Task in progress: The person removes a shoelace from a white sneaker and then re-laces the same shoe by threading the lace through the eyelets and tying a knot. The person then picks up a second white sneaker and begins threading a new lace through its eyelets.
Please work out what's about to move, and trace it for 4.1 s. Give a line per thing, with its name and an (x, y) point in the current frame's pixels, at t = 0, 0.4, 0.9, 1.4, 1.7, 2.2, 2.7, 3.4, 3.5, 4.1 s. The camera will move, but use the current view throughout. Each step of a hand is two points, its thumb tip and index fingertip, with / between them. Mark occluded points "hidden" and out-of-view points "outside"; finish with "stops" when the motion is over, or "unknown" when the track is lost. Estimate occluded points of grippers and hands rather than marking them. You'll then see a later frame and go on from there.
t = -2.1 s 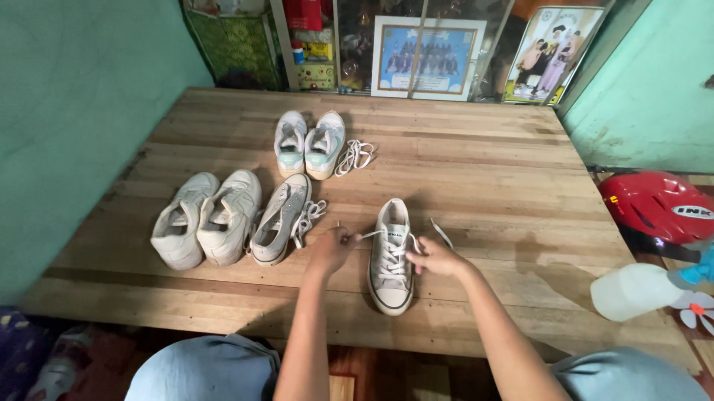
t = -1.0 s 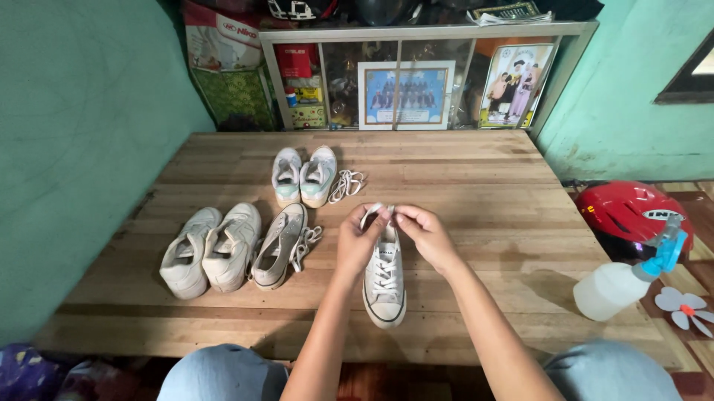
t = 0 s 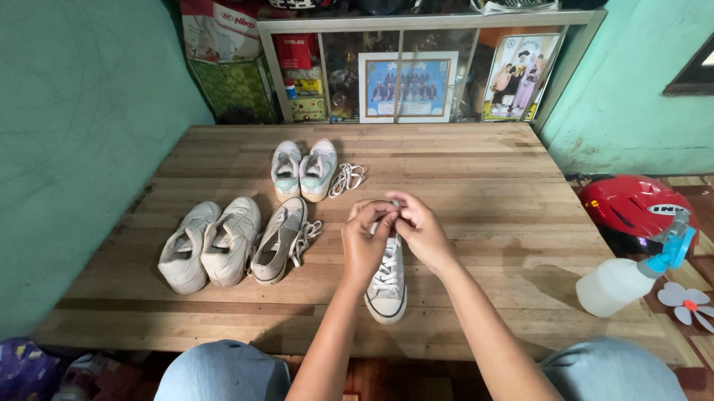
left hand: (393, 216)/(393, 207) (384, 224)/(400, 200) (390, 226)/(398, 190) (374, 219)/(382, 207) (387, 218)/(392, 206) (382, 215)/(384, 213) (384, 211)/(383, 215) (364, 211)/(363, 210) (347, 216)/(343, 215) (294, 245)/(296, 243)
right hand: (395, 222)/(387, 198) (397, 213)/(392, 200) (403, 214)/(394, 207) (399, 211)/(391, 202) (397, 215)/(392, 198) (396, 218)/(400, 179) (395, 217)/(398, 213) (414, 204)/(416, 206) (429, 199)/(429, 202) (491, 227)/(494, 228)

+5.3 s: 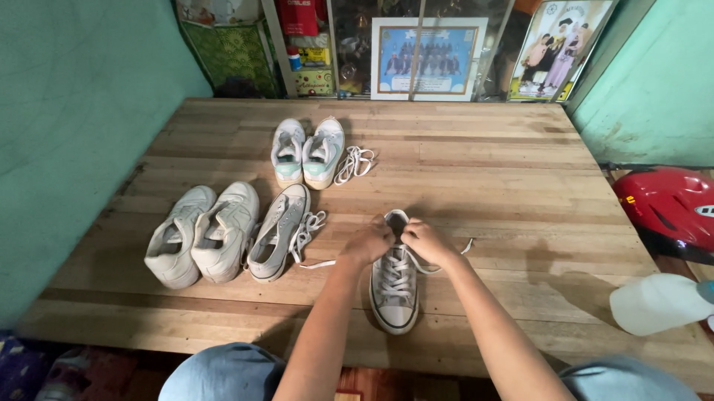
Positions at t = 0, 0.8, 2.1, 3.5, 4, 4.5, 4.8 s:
left hand: (394, 234)/(390, 234) (388, 234)/(388, 233) (374, 260)/(368, 244) (388, 234)/(389, 234) (389, 238)/(387, 232) (399, 242)/(398, 234) (397, 239)/(392, 234)
right hand: (406, 235)/(408, 237) (405, 233)/(401, 234) (426, 268)/(426, 264) (403, 241)/(401, 235) (401, 242)/(399, 232) (400, 242)/(404, 226) (401, 252)/(407, 214)

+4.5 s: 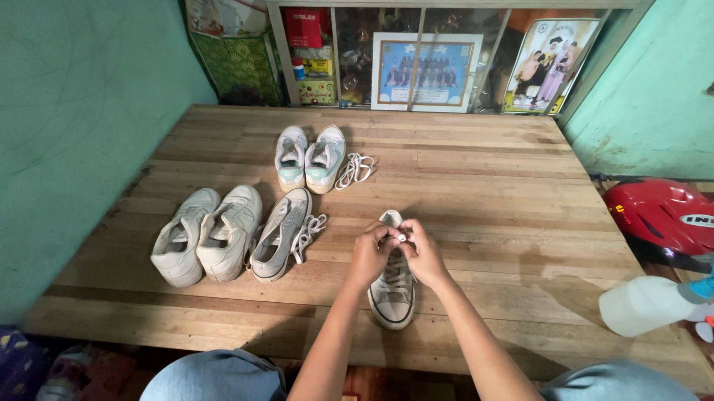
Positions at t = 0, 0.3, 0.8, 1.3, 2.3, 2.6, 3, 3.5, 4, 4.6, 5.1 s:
white canvas sneaker with black trim: (392, 275) (392, 275) (392, 275) (392, 275) (392, 275) (388, 267) (403, 260) (401, 242) (395, 261) (395, 254) (404, 247)
white shoelace: (396, 247) (395, 248) (394, 252) (396, 253) (403, 261) stops
left hand: (397, 241)/(396, 234) (395, 238)/(390, 233) (391, 242)/(391, 241) (392, 239)/(389, 238) (374, 242)/(362, 234) (408, 292)/(367, 262) (397, 295)/(371, 251) (362, 234)/(355, 217) (336, 215)/(350, 213) (344, 217)/(352, 222) (349, 234)/(369, 230)
right hand: (398, 242)/(401, 226) (399, 250)/(405, 215) (402, 246)/(409, 227) (403, 246)/(402, 248) (417, 239)/(421, 233) (389, 241)/(391, 232) (414, 234)/(414, 240) (445, 215)/(427, 221) (428, 226)/(393, 233) (430, 217)/(409, 225) (429, 214)/(419, 215)

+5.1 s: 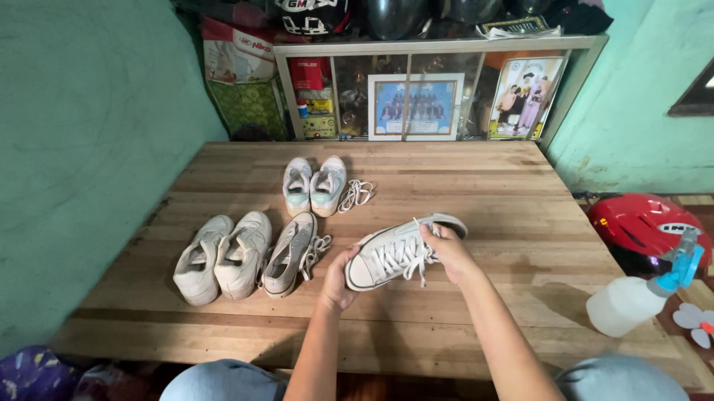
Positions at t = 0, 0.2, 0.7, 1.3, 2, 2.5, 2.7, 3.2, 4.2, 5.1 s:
white canvas sneaker with black trim: (399, 252) (393, 266) (384, 275) (394, 257) (421, 237) (409, 246) (397, 240) (378, 240) (400, 267) (395, 236)
left hand: (352, 248)/(369, 245) (361, 251)/(395, 260) (362, 258)/(387, 262) (370, 241)/(402, 244) (381, 246)/(406, 242) (361, 239)/(387, 238) (327, 233)/(375, 229) (349, 239)/(390, 230) (372, 244)/(413, 263) (359, 240)/(373, 232)
right hand: (422, 228)/(414, 229) (408, 239)/(403, 241) (399, 246)/(392, 248) (397, 218)/(396, 216) (442, 205)/(438, 207) (427, 226)/(423, 231) (429, 217)/(415, 225) (411, 219)/(382, 236) (430, 211)/(423, 214) (408, 289)/(423, 246)

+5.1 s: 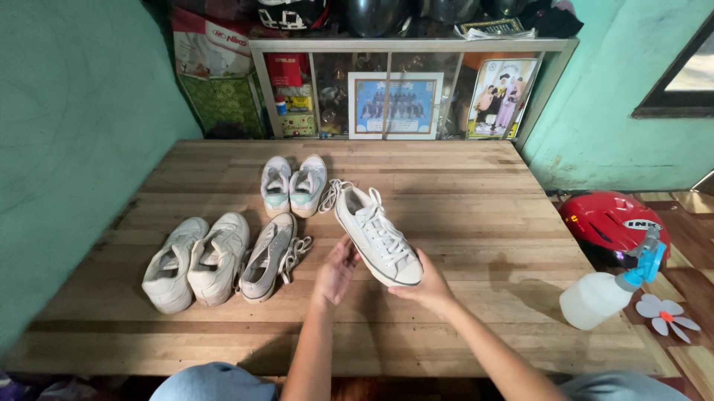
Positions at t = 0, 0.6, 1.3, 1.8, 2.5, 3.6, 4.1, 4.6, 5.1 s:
white canvas sneaker with black trim: (376, 236) (429, 204) (428, 179) (424, 186) stops
white canvas sneaker with black trim: (268, 257) (268, 257) (268, 257) (268, 257) (268, 257) (374, 245) (386, 262) (377, 277) (376, 276)
left hand: (339, 241)/(353, 232) (372, 282)/(357, 260) (373, 281)/(358, 259) (371, 277)/(356, 256) (284, 272)/(255, 260) (359, 285)/(354, 280) (389, 308)/(383, 303) (375, 290)/(353, 270) (365, 288)/(347, 270)
right hand: (390, 289)/(405, 245) (415, 234)/(449, 220) (416, 211)/(442, 195) (408, 236)/(435, 222) (399, 294)/(410, 269) (381, 263)/(394, 248) (391, 281)/(398, 265) (389, 291)/(399, 272) (398, 285)/(405, 264)

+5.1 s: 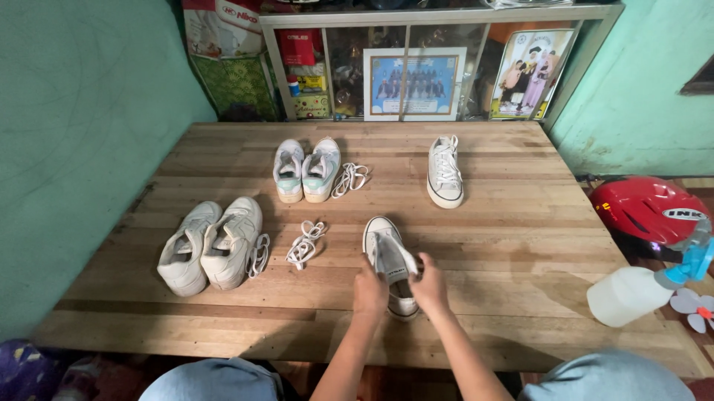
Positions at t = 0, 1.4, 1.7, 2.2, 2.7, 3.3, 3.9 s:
white canvas sneaker with black trim: (390, 263) (400, 262) (397, 269) (403, 269) (392, 264) (381, 252) (380, 250)
left hand: (379, 274)/(361, 256) (410, 289)/(382, 266) (369, 280)/(342, 246) (400, 308)/(377, 262) (407, 287)/(370, 274) (377, 270)/(368, 267) (324, 269)/(318, 256)
right hand: (412, 273)/(421, 252) (395, 269)/(399, 256) (411, 270)/(395, 261) (422, 263)/(406, 243) (411, 261)/(417, 251) (393, 284)/(400, 259) (399, 267)/(404, 247)

